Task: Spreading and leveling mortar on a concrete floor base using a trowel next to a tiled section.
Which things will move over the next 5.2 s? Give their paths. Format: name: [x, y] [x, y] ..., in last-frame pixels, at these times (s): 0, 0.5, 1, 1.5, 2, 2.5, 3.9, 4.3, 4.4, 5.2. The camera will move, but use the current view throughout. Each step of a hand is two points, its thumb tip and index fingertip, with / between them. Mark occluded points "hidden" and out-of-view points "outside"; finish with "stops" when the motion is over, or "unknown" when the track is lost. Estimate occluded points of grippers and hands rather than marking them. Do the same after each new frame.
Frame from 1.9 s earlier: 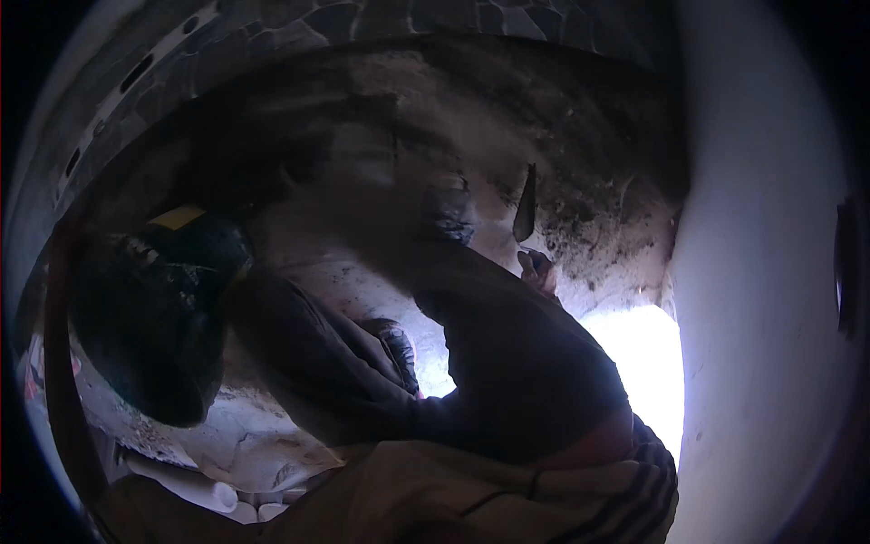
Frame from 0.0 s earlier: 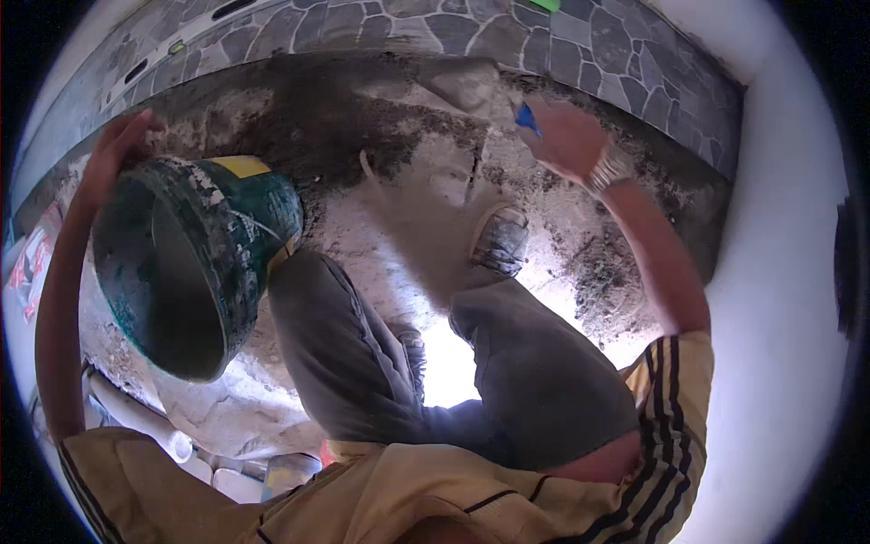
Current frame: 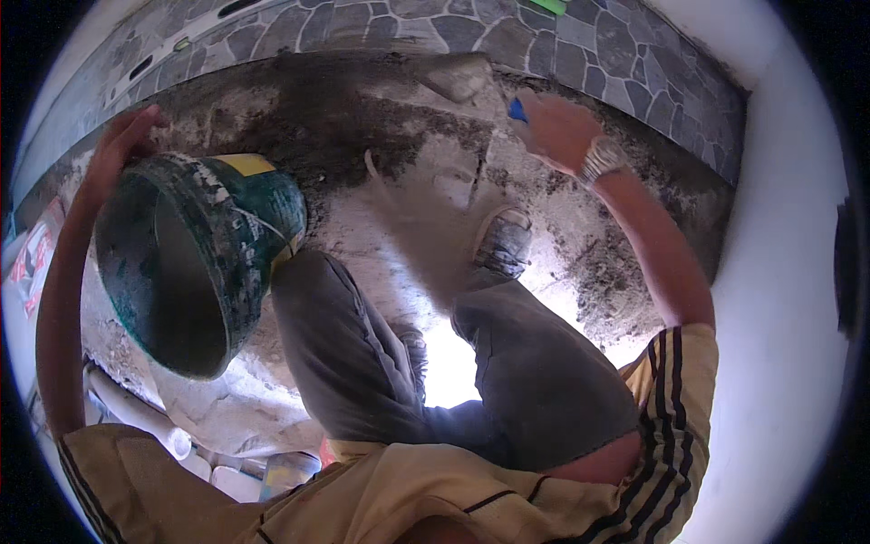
blue-handled trowel: [487, 95] [364, 72] [397, 70] [566, 101] [625, 119] [648, 134] [576, 111] [703, 227] [668, 223] [462, 149]
left hand: [146, 112]/[154, 125] [149, 111]/[158, 125] [150, 116]/[157, 131] [138, 121]/[148, 134] [131, 118]/[142, 131] [135, 124]/[148, 135] [134, 126]/[145, 133] [157, 111]/[165, 126] [143, 127]/[151, 142] [135, 118]/[149, 124]
right hand: [517, 129]/[528, 113] [408, 96]/[409, 87] [437, 97]/[437, 89] [594, 136]/[594, 126] [641, 153]/[645, 141] [663, 164]/[671, 157] [578, 152]/[592, 140] [682, 223]/[681, 222] [648, 237]/[646, 238] [465, 175]/[475, 174]

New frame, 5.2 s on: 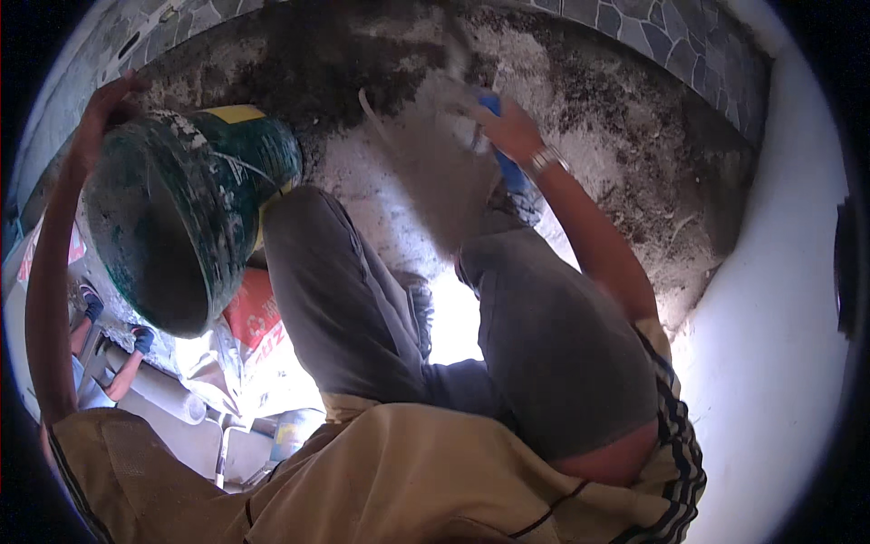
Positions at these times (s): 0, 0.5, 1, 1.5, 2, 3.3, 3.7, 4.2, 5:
blue-handled trowel: [469, 82] [508, 83] [651, 207] [587, 180] [537, 87] [642, 169] [632, 170] [575, 56] [633, 110]
right hand: [472, 109]/[484, 110] [513, 117]/[525, 122] [630, 208]/[623, 211] [583, 207]/[587, 203] [548, 108]/[565, 105] [632, 186]/[624, 188] [621, 190]/[616, 191] [559, 75]/[564, 82] [624, 124]/[613, 125]

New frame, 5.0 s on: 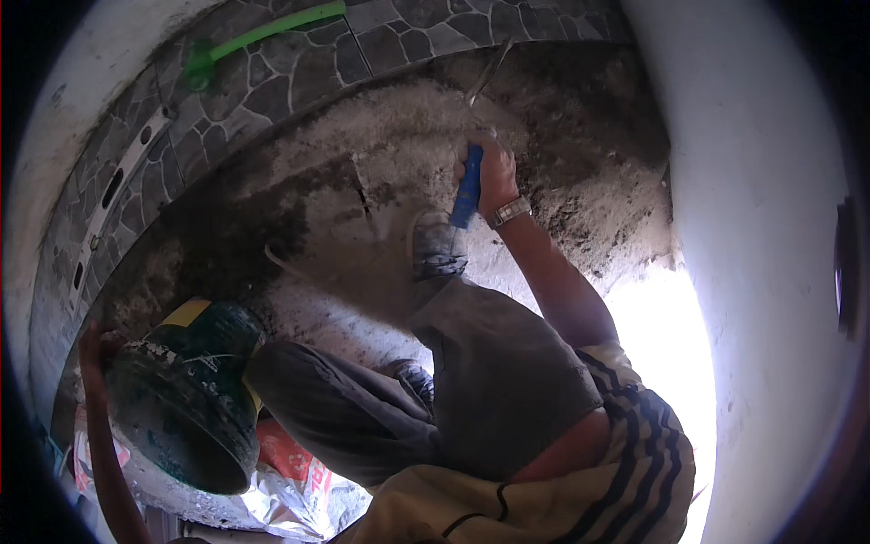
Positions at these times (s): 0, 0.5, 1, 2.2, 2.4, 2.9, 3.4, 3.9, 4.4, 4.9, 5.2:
blue-handled trowel: [474, 114] [578, 78] [548, 57] [402, 165] [428, 146] [523, 136] [499, 53] [575, 137] [493, 66] [546, 123] [487, 85]
right hand: [474, 134]/[468, 141] [567, 78]/[558, 86] [547, 49]/[534, 61] [418, 190]/[433, 172] [436, 170]/[454, 160] [510, 143]/[509, 152] [506, 59]/[504, 61] [566, 140]/[565, 146] [484, 77]/[477, 85] [531, 129]/[527, 135] [477, 97]/[466, 106]

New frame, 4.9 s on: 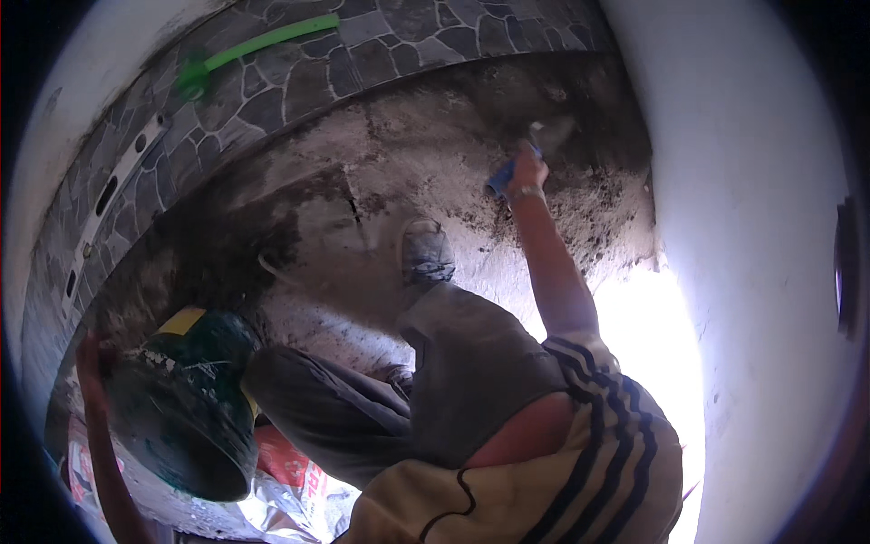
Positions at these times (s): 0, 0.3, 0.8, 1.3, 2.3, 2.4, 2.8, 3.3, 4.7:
blue-handled trowel: [536, 133] [479, 96] [452, 87] [429, 161] [549, 86] [547, 81] [458, 90] [399, 167] [470, 101]
right hand: [521, 140]/[517, 145] [469, 109]/[458, 117] [445, 101]/[442, 104] [445, 176]/[459, 169] [539, 85]/[520, 91] [539, 77]/[519, 82] [443, 85]/[433, 98] [415, 189]/[425, 193] [470, 117]/[470, 125]

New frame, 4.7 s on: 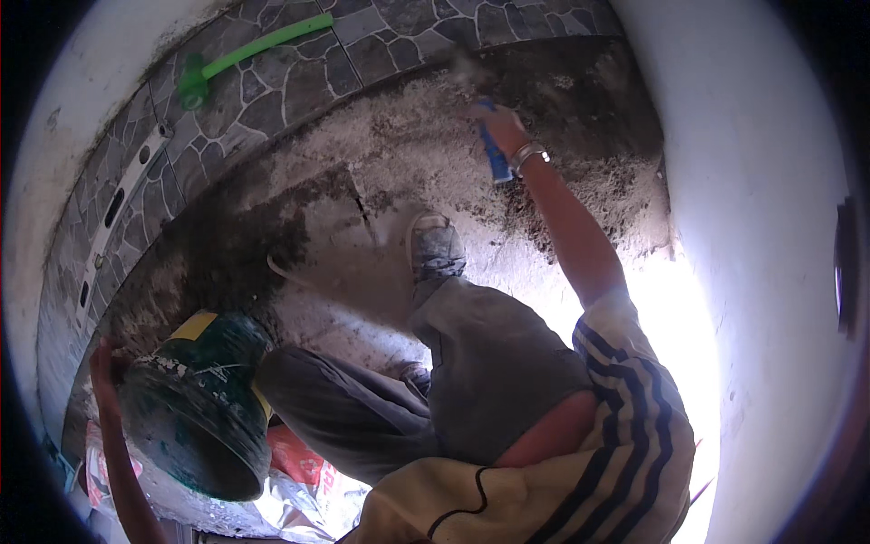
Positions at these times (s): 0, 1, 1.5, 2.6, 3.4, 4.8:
blue-handled trowel: [476, 92] [573, 160] [447, 76] [522, 93] [581, 96] hidden
left hand: [102, 343]/[116, 346] [95, 345]/[111, 345] [104, 338]/[117, 341] [101, 343]/[114, 341] [101, 347]/[111, 339] [146, 440]/[125, 444]
right hand: [476, 109]/[477, 117] [545, 169]/[544, 174] [427, 93]/[428, 101] [506, 108]/[500, 114] [546, 108]/[552, 110] [464, 221]/[471, 211]

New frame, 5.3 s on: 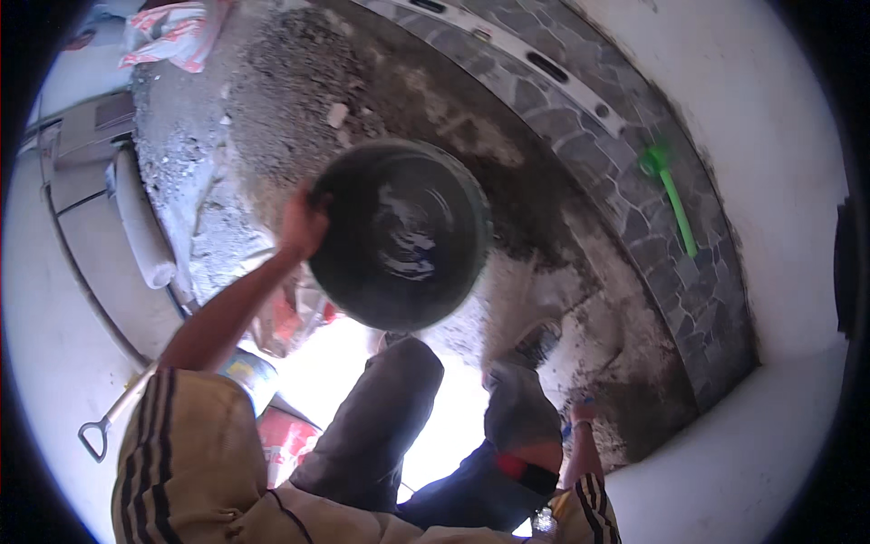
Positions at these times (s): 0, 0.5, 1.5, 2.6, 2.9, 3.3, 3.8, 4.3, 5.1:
blue-handled trowel: [579, 403] [580, 408] [519, 306] [523, 488] [483, 528] outside [286, 390] [215, 174] [271, 371]
green bucket with yellow label: [398, 234] [419, 231] [412, 243] [245, 188] [163, 143] [165, 126] [163, 135] stops
left hand: [327, 197]/[317, 181] [337, 188]/[331, 172] [334, 195]/[320, 195] [107, 171]/[112, 204] [74, 141]/[73, 160] [104, 122]/[107, 136] [108, 150]/[111, 145] [74, 285]/[87, 258] [142, 140]/[146, 143]
right hand: [572, 402]/[584, 402] [561, 410]/[568, 415] [488, 312]/[491, 300] [511, 471]/[513, 476] [469, 504]/[480, 508] outside [265, 436]/[277, 452] [177, 214]/[191, 217] [239, 351]/[243, 366]

